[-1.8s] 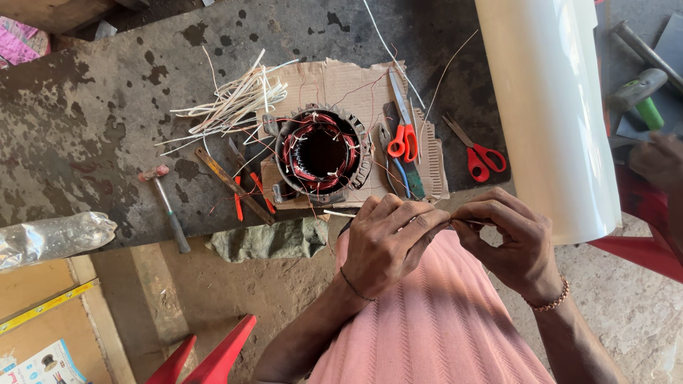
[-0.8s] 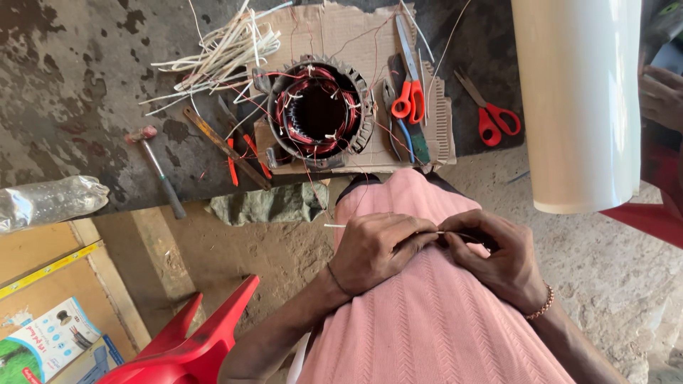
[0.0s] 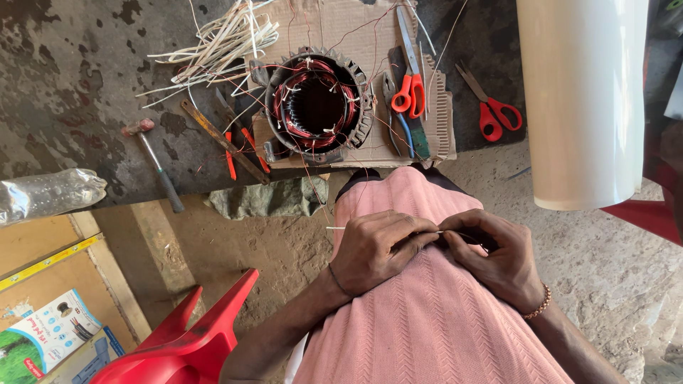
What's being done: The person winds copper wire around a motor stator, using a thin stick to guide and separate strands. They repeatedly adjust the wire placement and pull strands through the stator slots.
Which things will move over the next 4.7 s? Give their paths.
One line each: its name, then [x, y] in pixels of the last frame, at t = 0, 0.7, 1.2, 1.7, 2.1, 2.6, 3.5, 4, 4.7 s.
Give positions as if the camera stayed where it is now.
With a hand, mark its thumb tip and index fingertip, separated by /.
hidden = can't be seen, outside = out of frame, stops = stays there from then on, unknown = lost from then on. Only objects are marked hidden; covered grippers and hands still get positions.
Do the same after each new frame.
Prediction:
long thin beige sleeve: [441, 231] [443, 226] [656, 132] [577, 146] [507, 157] [420, 214] [378, 203] [383, 197] [379, 210]
short white sleeve: [339, 228] [341, 226] [402, 79] [465, 38] stops
left hand: [434, 241]/[433, 230] [432, 234]/[430, 224] [498, 86]/[497, 74] [413, 173]/[415, 157] [278, 179]/[274, 159] [301, 191]/[311, 187] [315, 193]/[317, 175] [315, 196]/[315, 179] [313, 197]/[313, 178]
right hand: [448, 237]/[446, 224] [461, 232]/[460, 221] [616, 166]/[607, 158] [584, 162]/[559, 173] [522, 168]/[506, 168] [412, 210]/[411, 203] [330, 193]/[340, 184] [327, 192]/[336, 183] [325, 196]/[332, 185]

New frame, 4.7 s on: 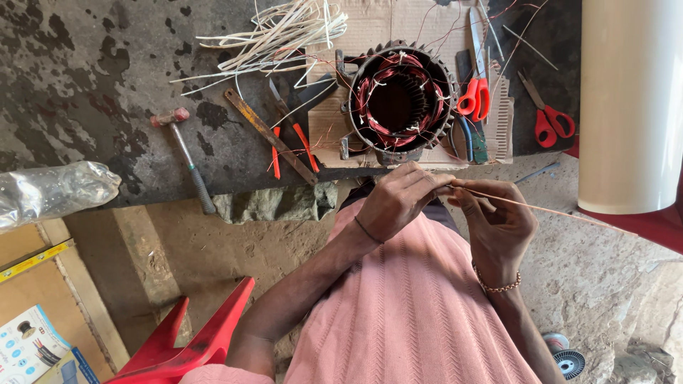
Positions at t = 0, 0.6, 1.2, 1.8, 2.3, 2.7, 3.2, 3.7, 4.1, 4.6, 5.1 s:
long thin beige sleeve: [542, 209] [537, 206] [537, 206] [539, 209] [539, 208] [529, 217] [473, 213] [501, 184] [503, 186] [486, 151] [482, 142]
copper lead wire: [449, 186] [448, 187] [448, 191] [450, 190] [449, 190] [449, 189] [427, 191] [419, 175] [412, 159] [418, 139] [402, 130]
left hand: [439, 196]/[452, 175] [440, 197]/[444, 182] [440, 199]/[444, 184] [442, 201]/[446, 187] [442, 200]/[446, 185] [441, 199]/[445, 184] [418, 191]/[421, 181] [412, 183]/[416, 165] [406, 160]/[406, 151] [409, 142]/[416, 132] [389, 131]/[391, 122]
right hand: [463, 194]/[470, 183] [463, 191]/[468, 184] [462, 195]/[465, 186] [464, 194]/[466, 187] [462, 195]/[466, 186] [460, 197]/[462, 188] [440, 199]/[443, 191] [430, 179]/[434, 175] [443, 169]/[448, 167] [421, 140]/[427, 141] [414, 132]/[420, 133]

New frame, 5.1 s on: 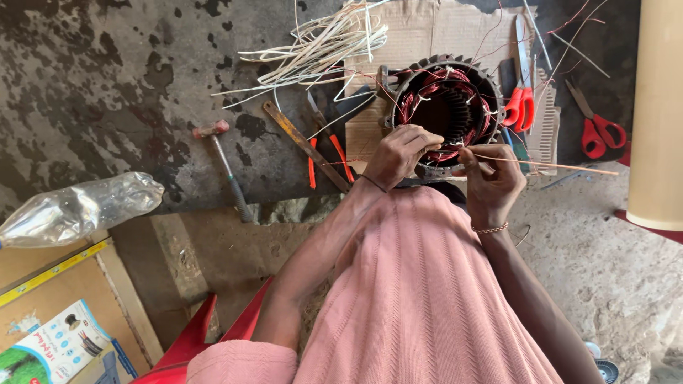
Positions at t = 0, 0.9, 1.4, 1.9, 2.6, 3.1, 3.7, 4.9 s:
long thin beige sleeve: [539, 163] [508, 172] [497, 161] [484, 166] [443, 158] [433, 155] stops
left hand: [435, 147]/[439, 139] [419, 150]/[433, 141] [420, 143]/[433, 138] [424, 148]/[430, 139] [426, 149]/[430, 141] [414, 144]/[424, 146] [417, 149]/[422, 143] [415, 150]/[414, 135]
right hand: [464, 151]/[470, 152] [456, 157]/[458, 154] [450, 147]/[450, 142] [471, 167]/[470, 159] [452, 180]/[461, 164] [437, 160]/[443, 156] [436, 158]/[439, 156] [440, 171]/[439, 162]

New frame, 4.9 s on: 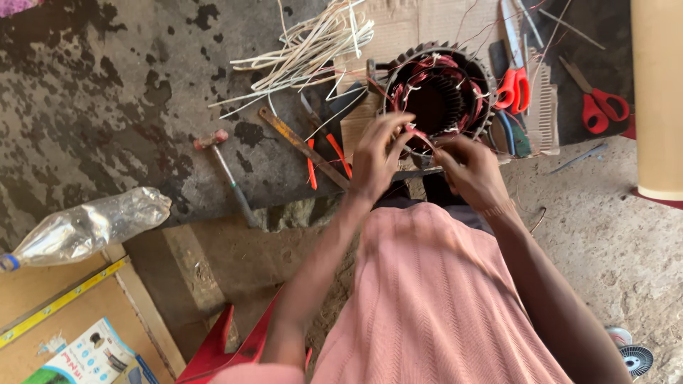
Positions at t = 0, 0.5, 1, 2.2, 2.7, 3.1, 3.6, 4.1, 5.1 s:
long thin beige sleeve: [425, 140] [434, 140] [420, 130] [429, 142] [424, 142] [415, 126] [415, 125] [416, 127] [423, 178]
left hand: [409, 136]/[407, 121] [408, 128]/[399, 109] [416, 119]/[374, 92] [426, 146]/[428, 130] [403, 128]/[412, 123] [408, 127]/[409, 116] [410, 118]/[409, 110] [412, 120]/[407, 112] [418, 112]/[411, 103]
right hand: [438, 155]/[436, 148] [433, 151]/[437, 136] [421, 133]/[428, 130] [435, 156]/[439, 146] [429, 145]/[433, 133] [413, 122]/[419, 117] [422, 124]/[422, 116] [421, 125]/[422, 117] [413, 127]/[417, 114]

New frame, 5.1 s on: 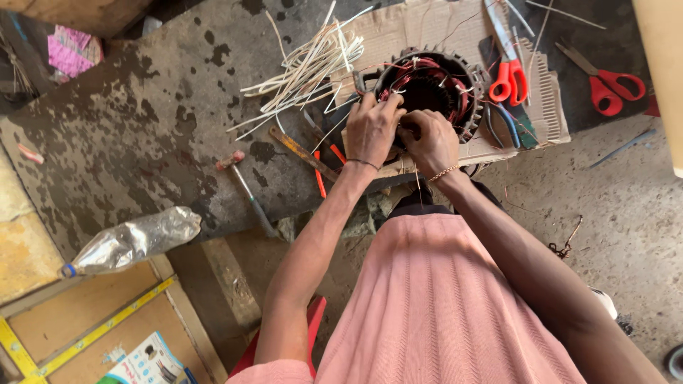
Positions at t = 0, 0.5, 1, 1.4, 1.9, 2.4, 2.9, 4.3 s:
long thin beige sleeve: [416, 175] hidden hidden hidden hidden hidden [408, 162] [420, 111]
copper lead wire: hidden hidden hidden hidden hidden hidden [430, 201] [442, 172]
left hand: [405, 112]/[398, 104] [393, 113]/[398, 102] [381, 121]/[374, 113] [373, 121]/[381, 110] [389, 125]/[395, 107] [381, 122]/[373, 102] [397, 122]/[349, 94] [434, 181]/[434, 165]
right hand: [399, 127]/[402, 114] [389, 127]/[390, 116] [391, 127]/[393, 118] [389, 132]/[398, 116] [402, 141]/[392, 125] [395, 145]/[382, 119] [426, 159]/[424, 142] [437, 138]/[441, 135]

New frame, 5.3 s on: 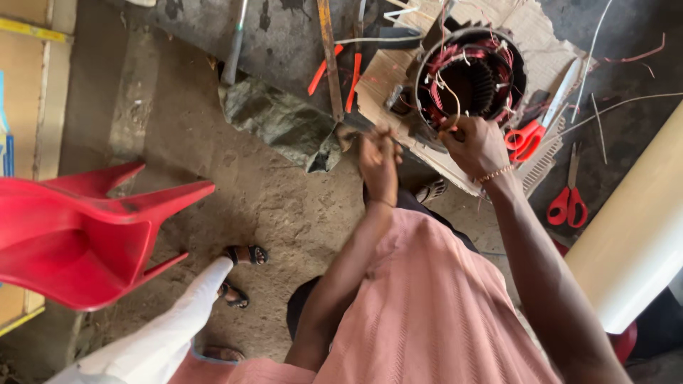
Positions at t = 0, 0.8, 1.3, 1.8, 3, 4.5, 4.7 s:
long thin beige sleeve: [454, 96] [460, 102] [445, 95] [452, 100] [457, 80] [454, 93] [456, 86]
copper lead wire: [416, 139] [458, 146] [454, 147] [463, 143] [445, 122] stops
left hand: [389, 127]/[387, 118] [455, 150]/[452, 142] [459, 160]/[459, 152] [465, 155]/[469, 150] [426, 152]/[422, 131] [421, 144]/[422, 126] [430, 148]/[425, 122]
right hand: [441, 133]/[441, 126] [464, 134]/[470, 116] [468, 146]/[454, 128] [472, 128]/[454, 115] [465, 108]/[458, 106] [452, 116]/[452, 113] [451, 109]/[452, 106]

